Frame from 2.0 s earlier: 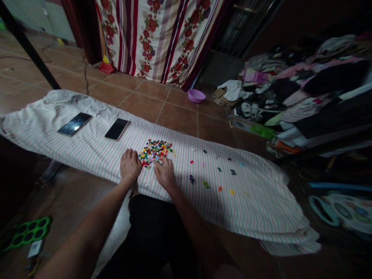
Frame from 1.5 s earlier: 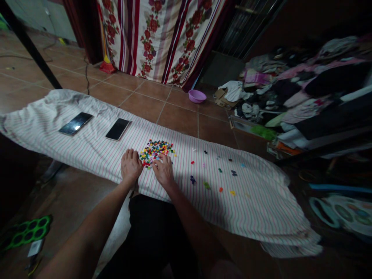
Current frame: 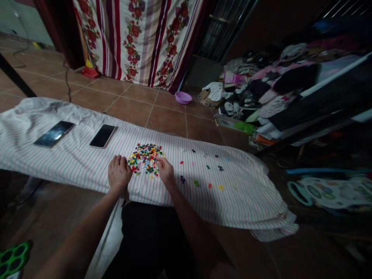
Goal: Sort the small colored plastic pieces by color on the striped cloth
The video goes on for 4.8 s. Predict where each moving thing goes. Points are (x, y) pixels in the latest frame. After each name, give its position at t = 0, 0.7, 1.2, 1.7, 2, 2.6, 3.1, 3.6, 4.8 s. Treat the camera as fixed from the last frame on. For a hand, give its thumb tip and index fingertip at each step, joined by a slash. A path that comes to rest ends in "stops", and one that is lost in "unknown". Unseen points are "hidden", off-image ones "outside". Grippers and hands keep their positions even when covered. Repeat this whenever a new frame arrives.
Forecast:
small gray-blue plastic piece: (158, 160) (189, 160) (218, 168) (223, 170) stops
right hand: (158, 162)/(155, 160) (188, 161)/(185, 159) (216, 170)/(214, 168) (224, 175)/(222, 172) (224, 173)/(222, 171) (225, 173)/(223, 170) (212, 167)/(209, 164) (178, 162)/(175, 160) (160, 170)/(158, 171)

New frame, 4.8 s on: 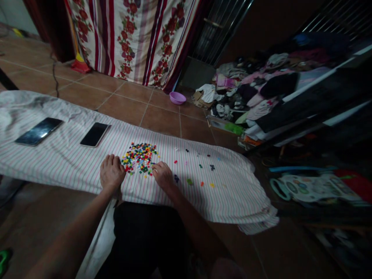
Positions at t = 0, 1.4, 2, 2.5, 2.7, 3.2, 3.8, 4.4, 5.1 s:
small dark green plastic piece: (152, 165) (204, 166) stops
right hand: (154, 169)/(152, 170) (205, 169)/(201, 165) (203, 169)/(199, 165) (203, 169)/(200, 164) (202, 168)/(200, 164) (193, 164)/(191, 161) (152, 170)/(149, 169) (149, 171)/(145, 170) (148, 169)/(145, 168)

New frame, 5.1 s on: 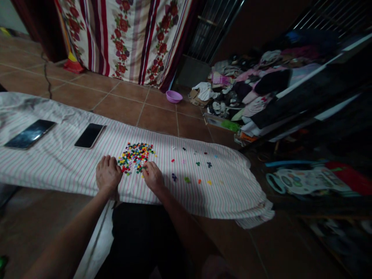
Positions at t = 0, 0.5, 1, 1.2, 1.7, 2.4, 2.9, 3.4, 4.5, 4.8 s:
small dark green plastic piece: (144, 167) (166, 162) (196, 162) (199, 165) stops
small dark purple plastic piece: (152, 164) (152, 164) (152, 164) (152, 164) (152, 164) (152, 164) (152, 164) (152, 164) (156, 164) (164, 166)
right hand: (145, 169)/(142, 168) (166, 163)/(163, 162) (196, 165)/(193, 160) (201, 167)/(197, 163) (200, 167)/(199, 162) (199, 168)/(198, 162) (193, 166)/(191, 162) (163, 167)/(159, 166) (158, 166)/(154, 164) (166, 170)/(162, 166)

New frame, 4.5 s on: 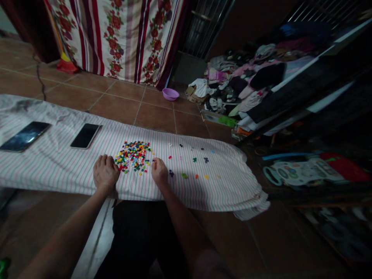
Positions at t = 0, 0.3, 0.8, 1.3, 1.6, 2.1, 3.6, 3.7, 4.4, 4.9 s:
small dark purple plastic piece: (153, 161) (162, 163) (172, 171) stops
small red plastic piece: hidden hidden hidden hidden hidden hidden (150, 150) (154, 150) (171, 158) (170, 158)
right hand: (155, 163)/(152, 161) (163, 167)/(160, 163) (174, 174)/(170, 170) (169, 174)/(165, 172) (168, 173)/(165, 173) (160, 163)/(156, 160) (150, 152)/(148, 150) (155, 152)/(152, 150) (173, 161)/(167, 158) (171, 160)/(166, 158)

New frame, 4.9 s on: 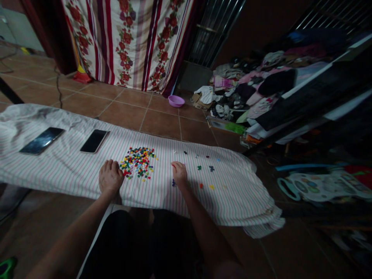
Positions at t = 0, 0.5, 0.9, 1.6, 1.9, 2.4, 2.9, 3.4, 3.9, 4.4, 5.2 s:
small red plastic piece: hidden hidden hidden hidden hidden hidden (148, 160) (158, 158) (177, 164) stops
right hand: (175, 168)/(170, 165) (175, 167)/(171, 162) (174, 166)/(170, 164) (173, 166)/(171, 162) (168, 164)/(164, 161) (150, 162)/(147, 160) (150, 162)/(145, 161) (158, 159)/(156, 158) (177, 166)/(174, 161) (174, 168)/(172, 162) (172, 166)/(170, 163)

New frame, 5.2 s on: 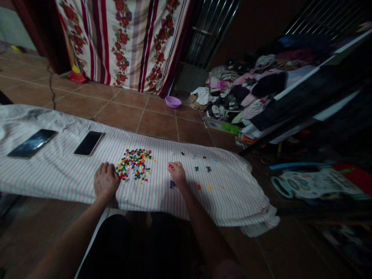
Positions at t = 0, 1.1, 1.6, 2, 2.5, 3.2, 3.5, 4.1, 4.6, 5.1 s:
small pink plastic piece: hidden hidden hidden hidden hidden hidden (131, 161) (143, 163) (186, 167) (186, 169)
right hand: (169, 167)/(167, 164) (184, 169)/(180, 168) (184, 169)/(181, 168) (180, 165)/(178, 163) (141, 165)/(137, 165) (130, 162)/(129, 164) (130, 162)/(130, 163) (145, 165)/(139, 163) (187, 168)/(184, 165) (186, 171)/(184, 166)

